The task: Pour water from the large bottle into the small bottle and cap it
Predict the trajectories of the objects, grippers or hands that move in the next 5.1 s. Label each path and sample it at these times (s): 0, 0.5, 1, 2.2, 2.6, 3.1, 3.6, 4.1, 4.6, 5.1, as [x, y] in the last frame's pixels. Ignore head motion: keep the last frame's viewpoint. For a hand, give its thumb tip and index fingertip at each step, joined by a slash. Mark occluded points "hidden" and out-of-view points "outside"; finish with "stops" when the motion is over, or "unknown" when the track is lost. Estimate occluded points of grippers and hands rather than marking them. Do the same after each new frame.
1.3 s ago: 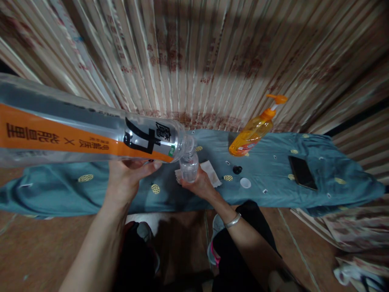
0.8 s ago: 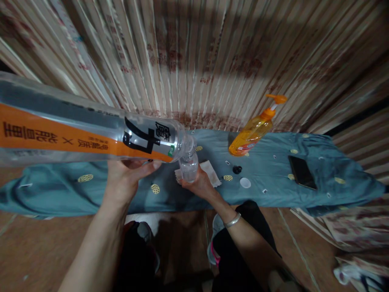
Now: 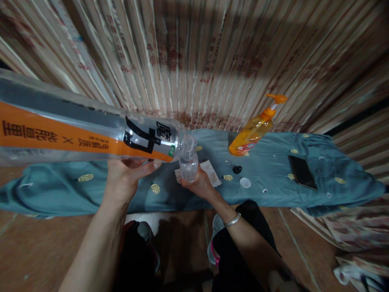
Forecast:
large clear bottle with orange and silver label: [90, 127] [90, 127] [90, 126] [90, 121] [90, 119] [90, 118] [90, 117] [90, 117] [90, 120] [90, 122]
left hand: [164, 161]/[142, 134] [165, 160]/[143, 136] [164, 161]/[142, 137] [159, 160]/[146, 153] [160, 160]/[143, 153] [161, 160]/[144, 152] [162, 158]/[143, 155] [162, 159]/[144, 149] [165, 159]/[145, 145] [164, 160]/[141, 137]

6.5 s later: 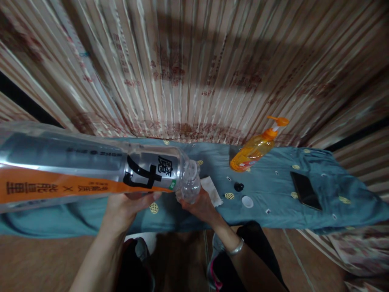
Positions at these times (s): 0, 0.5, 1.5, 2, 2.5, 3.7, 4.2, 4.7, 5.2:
large clear bottle with orange and silver label: [91, 165] [94, 165] [93, 164] [92, 165] [89, 167] [104, 169] [91, 171] [94, 172] [99, 173]
left hand: [161, 192]/[153, 182] [161, 191]/[153, 183] [161, 191]/[156, 183] [158, 192]/[146, 182] [164, 189]/[149, 177] [167, 188]/[153, 183] [164, 190]/[155, 183] [162, 187]/[156, 174] [163, 188]/[151, 184]

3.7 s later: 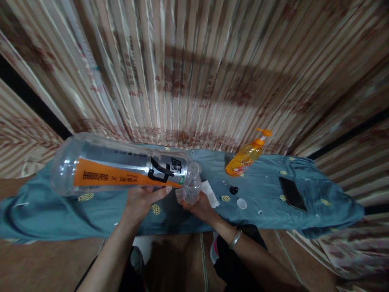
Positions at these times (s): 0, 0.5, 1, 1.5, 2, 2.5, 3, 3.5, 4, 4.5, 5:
large clear bottle with orange and silver label: [123, 167] [111, 169] [114, 170] [117, 171] [118, 170] [120, 169] [120, 169] [119, 169] [121, 168] stops
left hand: [175, 184]/[161, 182] [171, 188]/[162, 182] [169, 185]/[162, 175] [170, 186]/[158, 183] [169, 189]/[161, 184] [171, 187]/[163, 181] [171, 187]/[165, 182] [171, 188]/[157, 181] [171, 187]/[155, 178] [172, 187]/[158, 179] [172, 187]/[156, 175]

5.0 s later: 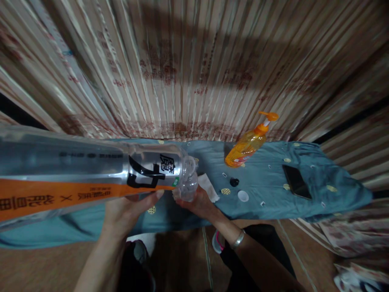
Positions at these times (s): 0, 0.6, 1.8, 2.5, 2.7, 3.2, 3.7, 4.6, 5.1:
large clear bottle with orange and silver label: [91, 171] [92, 170] [93, 169] [94, 168] [95, 168] [96, 168] [98, 168] [100, 164] [101, 162]
left hand: [160, 190]/[141, 176] [162, 188]/[144, 177] [163, 187]/[144, 176] [164, 188]/[143, 179] [163, 188]/[143, 179] [164, 189]/[142, 177] [162, 191]/[141, 179] [171, 188]/[146, 158] [170, 188]/[139, 152]
right hand: [177, 201]/[179, 186] [177, 202]/[180, 181] stops

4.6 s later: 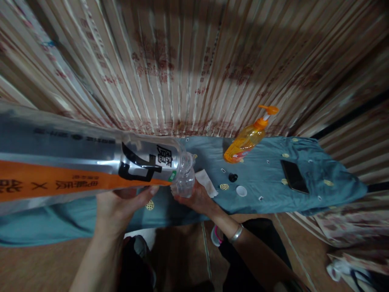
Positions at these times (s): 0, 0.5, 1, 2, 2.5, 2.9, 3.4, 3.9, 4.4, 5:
large clear bottle with orange and silver label: [89, 158] [89, 157] [89, 155] [90, 154] [89, 153] [89, 151] [89, 150] [90, 146] [89, 142] [88, 138]
left hand: [166, 183]/[140, 153] [164, 183]/[132, 146] [164, 184]/[134, 164] [162, 184]/[133, 167] [163, 186]/[138, 174] [160, 185]/[138, 168] [160, 184]/[141, 168] [161, 183]/[134, 166] [162, 181]/[137, 171] [161, 181]/[141, 169]

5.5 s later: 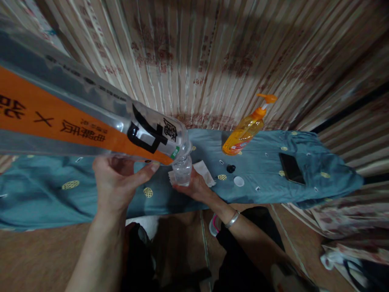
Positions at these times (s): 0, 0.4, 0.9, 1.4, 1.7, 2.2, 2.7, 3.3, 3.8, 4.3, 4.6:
large clear bottle with orange and silver label: [89, 112] [86, 109] [83, 105] [82, 100] [82, 96] [83, 95] [86, 93] [89, 92] [78, 108] [127, 152] [136, 154]
left hand: [161, 161]/[137, 146] [161, 160]/[136, 150] [162, 162]/[136, 153] [163, 162]/[139, 147] [167, 160]/[137, 145] [165, 159]/[134, 143] [173, 160]/[136, 144] [175, 161]/[133, 143] [165, 154]/[135, 146] [133, 156]/[135, 154] [124, 162]/[144, 154]

